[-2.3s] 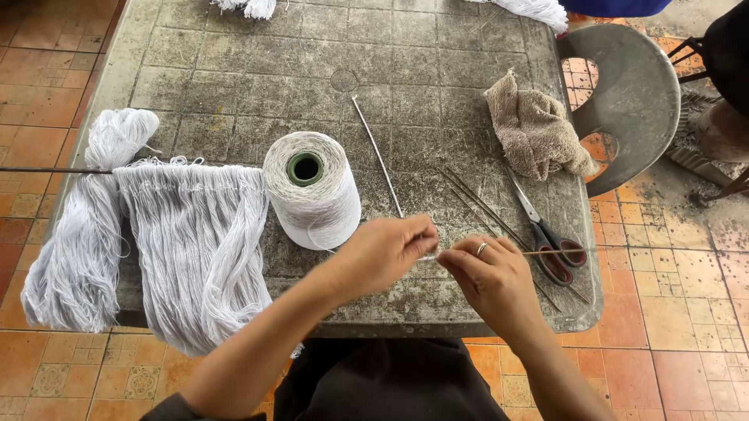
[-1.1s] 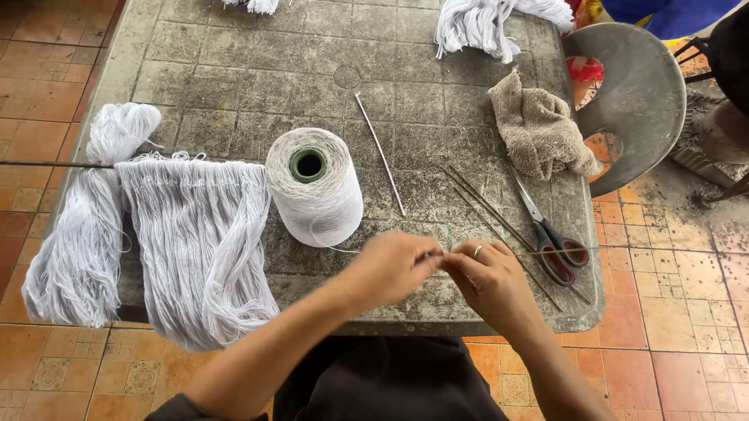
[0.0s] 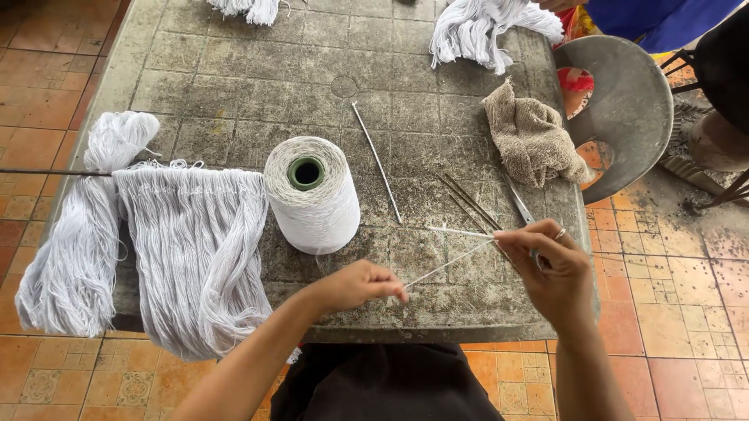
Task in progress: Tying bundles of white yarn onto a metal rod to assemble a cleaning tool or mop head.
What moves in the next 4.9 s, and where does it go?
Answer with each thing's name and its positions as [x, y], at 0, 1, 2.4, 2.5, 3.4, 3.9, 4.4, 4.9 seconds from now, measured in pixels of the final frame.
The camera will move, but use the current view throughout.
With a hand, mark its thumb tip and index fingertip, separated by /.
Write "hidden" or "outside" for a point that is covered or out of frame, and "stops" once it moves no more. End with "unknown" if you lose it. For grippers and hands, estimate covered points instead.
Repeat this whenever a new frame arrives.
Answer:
thin brown rod partly wrapped in white yarn: [550, 243] [396, 146] [414, 174] [424, 171] [414, 169] [412, 170] [428, 171] [430, 175]
strand of white yarn from the cone: [410, 284] [364, 286] [377, 290] [380, 290] [379, 291] [380, 286] [371, 279] [369, 278]
left hand: [396, 293]/[399, 305] [440, 255]/[438, 254] [437, 254]/[441, 250] [439, 256]/[442, 249] [434, 255]/[436, 249] stops
right hand: [505, 244]/[496, 241] [418, 283]/[424, 254] [435, 266]/[430, 281] [444, 266]/[431, 284] [421, 272]/[434, 279] [424, 277]/[435, 285] [420, 279]/[432, 278] [417, 281]/[429, 276]

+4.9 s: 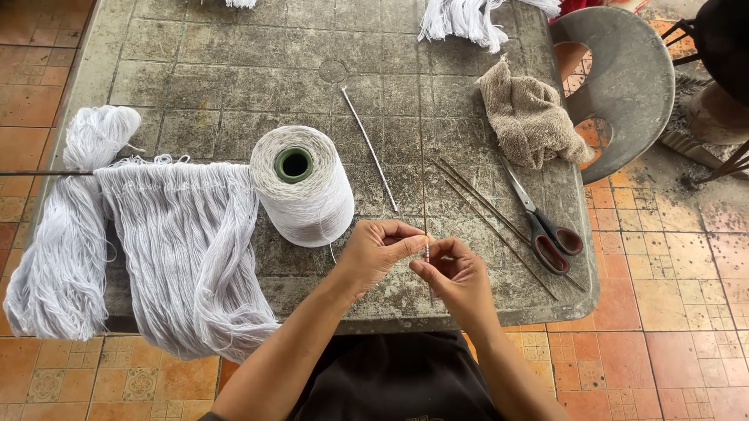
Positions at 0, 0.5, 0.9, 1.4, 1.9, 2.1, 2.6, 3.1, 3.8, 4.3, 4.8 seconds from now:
thin brown rod partly wrapped in white yarn: [423, 158] [411, 162] [423, 175] [416, 175] [419, 176] [426, 180] [427, 177] [426, 183] [416, 183] [419, 184] [423, 186]
strand of white yarn from the cone: [363, 267] [359, 268] [361, 269] [363, 267] [354, 259] [356, 253] [359, 249] stops
left hand: [430, 238]/[429, 233] [425, 241]/[426, 236] [426, 247]/[428, 241] [429, 246]/[431, 241] [427, 248]/[428, 244] [428, 249]/[430, 243] [427, 247]/[428, 241] [430, 251]/[434, 251] [425, 248]/[428, 244] [428, 248]/[432, 248] [427, 251]/[431, 250]
right hand: [412, 268]/[425, 263] [411, 263]/[422, 264] [418, 262]/[420, 266] [421, 264]/[428, 271] [421, 264]/[425, 278] [426, 261]/[420, 277] [419, 269]/[424, 268] [425, 267]/[434, 276] [434, 260]/[419, 276] [437, 261]/[419, 278] [427, 267]/[427, 271]

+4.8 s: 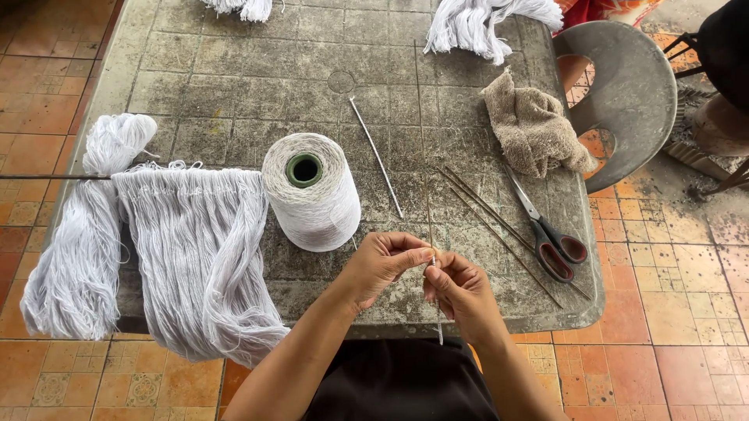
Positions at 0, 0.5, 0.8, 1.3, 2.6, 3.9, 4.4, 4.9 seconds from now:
thin brown rod partly wrapped in white yarn: [427, 192] [420, 210] [421, 210] [417, 217] [419, 219] [425, 217] [422, 218] [425, 211]
strand of white yarn from the cone: [367, 251] [366, 251] [365, 250] [365, 249] [367, 243] [371, 230] stops
left hand: [431, 255]/[435, 254] [436, 257]/[425, 264] [433, 254]/[444, 257] [435, 262]/[444, 262] [432, 260]/[448, 243] [431, 256]/[434, 254] stops
right hand: [431, 271]/[431, 275] [441, 273]/[427, 294] [445, 272]/[435, 294] [444, 274]/[437, 299] [444, 277]/[439, 301] [445, 268]/[433, 289] [439, 262]/[439, 272] [433, 271]/[440, 273]

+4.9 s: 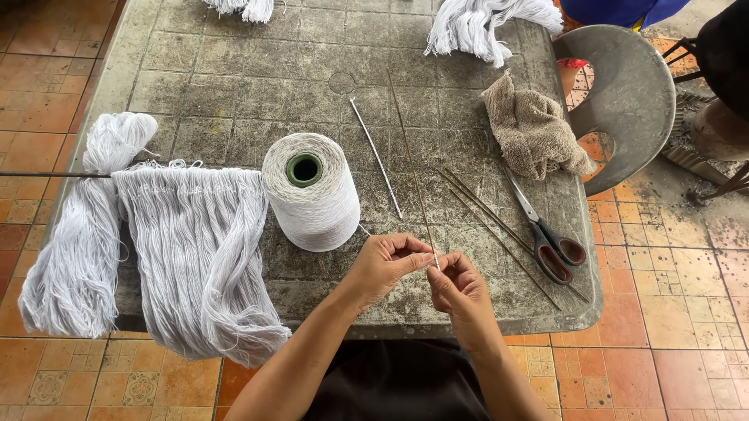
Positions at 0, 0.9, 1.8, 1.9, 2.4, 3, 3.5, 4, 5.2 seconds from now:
thin brown rod partly wrapped in white yarn: [424, 213] [424, 215] [422, 217] [426, 217] [424, 219] [432, 215] [422, 224] [528, 203] [599, 186]
strand of white yarn from the cone: [370, 235] [369, 235] [359, 247] [359, 248] [357, 250] [356, 252] [353, 255] [391, 251] [427, 269]
left hand: [432, 259]/[434, 257] [432, 260]/[434, 256] [431, 261]/[435, 261] [431, 262]/[435, 261] [430, 264]/[437, 263] [432, 263]/[441, 264] [428, 267]/[430, 271] [344, 257]/[345, 261] [402, 247]/[401, 282]
right hand: [431, 272]/[438, 275] [427, 279]/[437, 273] [440, 268]/[424, 273] [435, 274]/[439, 280] [442, 273]/[434, 286] [438, 274]/[419, 290] [431, 279]/[420, 302] [499, 248]/[491, 291] [553, 257]/[525, 295]

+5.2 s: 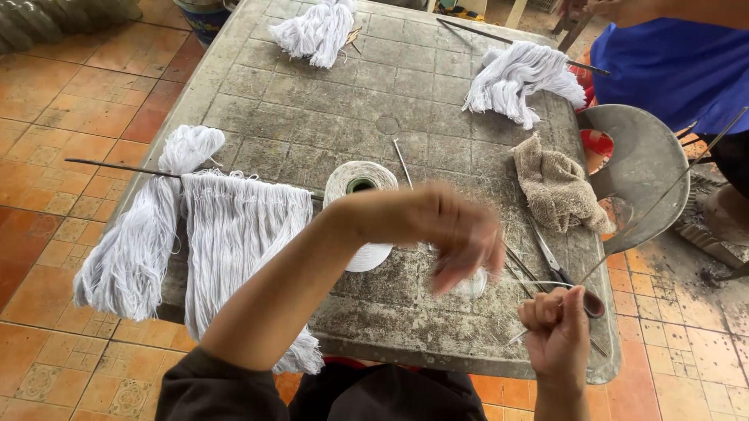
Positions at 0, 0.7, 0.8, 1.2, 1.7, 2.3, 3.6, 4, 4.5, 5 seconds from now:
thin brown rod partly wrapped in white yarn: [626, 232] [469, 258] [469, 260] [470, 239] [459, 237] [462, 242] [461, 245] [459, 254] [458, 245] [446, 231]
strand of white yarn from the cone: [474, 282] [415, 298] [416, 297] [431, 314] [432, 311] [435, 309] [434, 310] [435, 310] [433, 307] [424, 300]
left hand: [479, 244]/[471, 275] [484, 292]/[499, 290] [481, 294]/[494, 289] [468, 282]/[471, 274] [463, 272]/[465, 271] [464, 273]/[467, 269] [461, 275]/[464, 269] [461, 275]/[464, 271] [465, 268]/[462, 264] [452, 249]/[449, 247]
right hand: [583, 291]/[553, 325] [480, 292]/[470, 279] [479, 293]/[470, 278] [472, 289]/[473, 296] [458, 289]/[455, 290] [462, 291]/[462, 291] [465, 283]/[456, 285] [466, 286]/[451, 284] [491, 276]/[461, 272] [460, 319]/[447, 303]

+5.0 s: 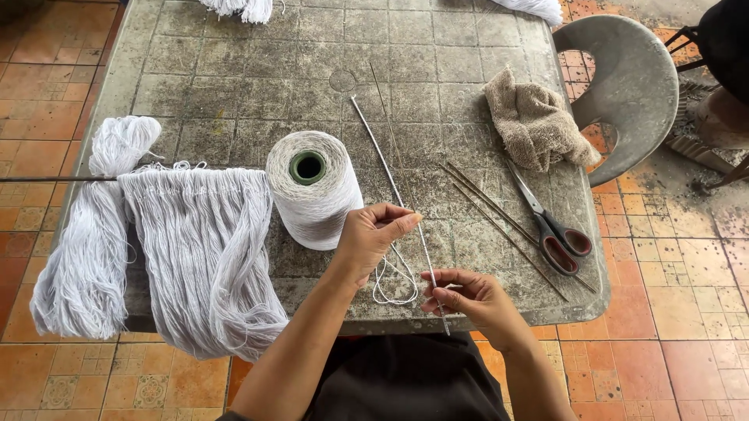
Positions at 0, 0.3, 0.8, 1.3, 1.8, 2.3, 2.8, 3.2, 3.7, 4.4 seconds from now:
thin brown rod partly wrapped in white yarn: [411, 201] [410, 192] [427, 207] [424, 230] [423, 231] [429, 228] [426, 234] [422, 241] [415, 242] [421, 238]
left hand: [417, 222]/[416, 219] [419, 222]/[417, 216] [437, 245]/[434, 243] [437, 250]/[423, 254] [435, 247]/[435, 256] [433, 252]/[445, 248] [439, 256]/[431, 261] [435, 254]/[441, 256] [431, 256]/[411, 259] [424, 250]/[440, 238]
right hand: [436, 293]/[423, 276] [433, 289]/[418, 277] [422, 258]/[431, 259] [437, 259]/[424, 273] [440, 262]/[432, 284] [445, 259]/[435, 284] [441, 264]/[438, 294] [440, 265]/[445, 293] [434, 267]/[438, 297] [439, 267]/[447, 296]

